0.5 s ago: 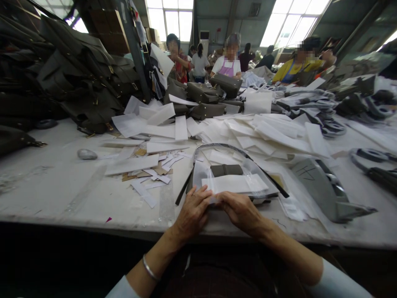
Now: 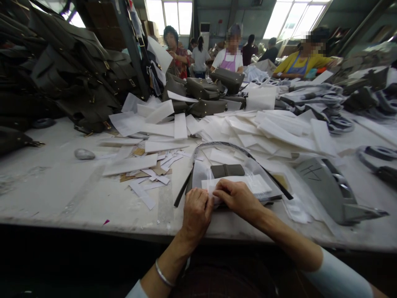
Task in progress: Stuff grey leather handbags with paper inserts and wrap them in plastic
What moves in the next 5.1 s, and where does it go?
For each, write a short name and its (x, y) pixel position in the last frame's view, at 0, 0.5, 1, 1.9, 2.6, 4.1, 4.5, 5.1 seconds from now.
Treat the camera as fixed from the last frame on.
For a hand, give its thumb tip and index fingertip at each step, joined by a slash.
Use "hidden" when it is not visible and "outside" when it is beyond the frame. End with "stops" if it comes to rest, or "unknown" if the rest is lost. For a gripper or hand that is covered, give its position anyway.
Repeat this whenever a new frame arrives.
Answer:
grey leather handbag with foam wrapping: (230, 184) (230, 184) (230, 184) (230, 184) (231, 183) (218, 148) (210, 186) (220, 189)
brown and white hang tag with string: hidden hidden hidden hidden hidden (198, 193) (224, 200) hidden
left hand: (210, 197)/(211, 201) (206, 193)/(208, 199) (210, 192)/(207, 198) (213, 200)/(217, 196) (214, 198)/(217, 191) (191, 164)/(194, 156) (200, 198)/(207, 191) (199, 206)/(205, 192)
right hand: (214, 191)/(218, 196) (211, 189)/(213, 190) (208, 188)/(212, 190) (211, 184)/(211, 187) (212, 180)/(211, 180) (187, 185)/(188, 191) (194, 165)/(191, 172) (180, 152)/(177, 144)

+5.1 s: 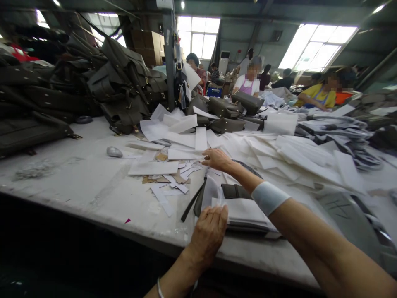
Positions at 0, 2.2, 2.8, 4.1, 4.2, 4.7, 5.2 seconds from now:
grey leather handbag with foam wrapping: (239, 205) (239, 205) (239, 205) (249, 214) (248, 214) (244, 214) (244, 214)
left hand: (221, 221)/(228, 208) (222, 225)/(229, 216) (221, 223)/(227, 215) (220, 239)/(222, 226) (211, 230)/(214, 220) (187, 175)/(188, 171) (209, 165)/(206, 164)
right hand: (204, 163)/(202, 155) (312, 234)/(319, 247) (228, 212)/(226, 207) (209, 211)/(207, 189) stops

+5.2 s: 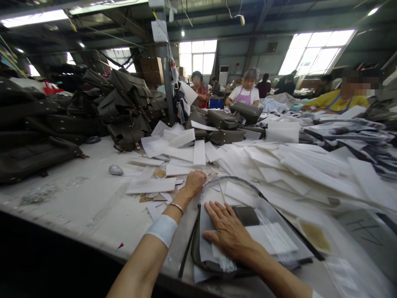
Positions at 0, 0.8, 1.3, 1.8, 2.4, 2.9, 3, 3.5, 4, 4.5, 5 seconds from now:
brown and white hang tag with string: hidden hidden hidden (239, 232) (275, 280) (252, 237) (242, 229) (226, 214) (220, 214) (207, 193) (202, 190)
left hand: (207, 180)/(205, 178) (208, 171)/(206, 168) (224, 184)/(220, 187) (257, 210)/(250, 190) (282, 269)/(281, 260) (205, 199)/(208, 200) (196, 195)/(199, 194) (202, 196)/(205, 193) (197, 195)/(198, 199) (193, 188)/(193, 194) (197, 189)/(197, 187)
right hand: (205, 234)/(205, 206) (205, 233)/(205, 204) (218, 192)/(218, 173) (247, 215)/(247, 216) (301, 228)/(292, 232) (240, 199)/(236, 198) (223, 198)/(221, 196) (206, 199)/(206, 200) (201, 193)/(207, 201) (205, 199)/(203, 191) (203, 191)/(205, 191)

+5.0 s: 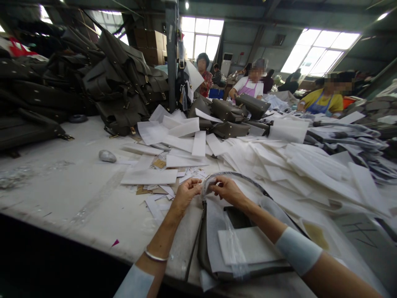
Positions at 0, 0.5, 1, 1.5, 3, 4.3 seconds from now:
brown and white hang tag with string: (208, 185) (200, 189) (204, 182) (198, 180) (191, 209) (203, 203)
long white foam strip: (150, 176) (150, 176) (150, 176) (150, 176) (150, 176) (128, 178)
left hand: (204, 185)/(202, 182) (199, 180)/(200, 181) (203, 191)/(210, 186) (201, 185)/(197, 190) (178, 171)/(182, 176) (177, 176)/(173, 171)
right hand: (209, 187)/(210, 187) (202, 187)/(205, 192) (199, 189)/(201, 184) (205, 182)/(205, 182) (250, 190)/(246, 188) (266, 272)/(256, 239)

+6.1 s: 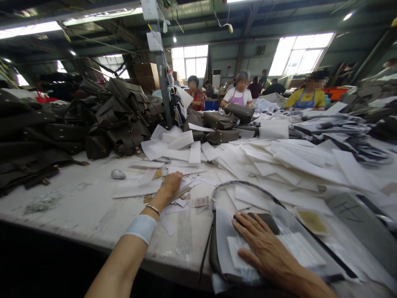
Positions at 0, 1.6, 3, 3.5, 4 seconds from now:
left hand: (183, 181)/(181, 176) (227, 179)/(227, 176) (194, 165)/(192, 161) (195, 163)/(193, 160) (213, 162)/(211, 158)
right hand: (239, 251)/(230, 223) (241, 247)/(234, 217) (247, 243)/(242, 219) (249, 243)/(242, 219) (250, 245)/(242, 221)

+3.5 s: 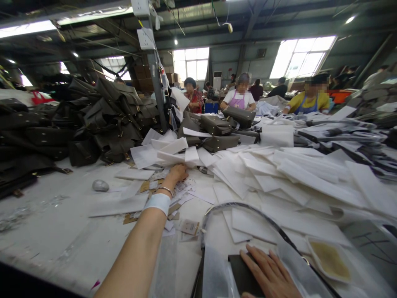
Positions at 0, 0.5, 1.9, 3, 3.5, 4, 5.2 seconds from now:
coiled grey strap: hidden hidden (224, 227) (228, 238) (228, 238) (228, 238) (225, 223)
narrow brown paper strip: hidden hidden hidden hidden (201, 180) (225, 207) (247, 246)
left hand: (188, 174)/(187, 169) (208, 173)/(207, 168) (160, 221)/(163, 218) unknown
right hand: (248, 287)/(240, 253) (249, 290)/(240, 256) (228, 214)/(225, 212) (242, 218)/(242, 221) (259, 228)/(256, 231) (248, 239)/(231, 231) (240, 240)/(236, 244)

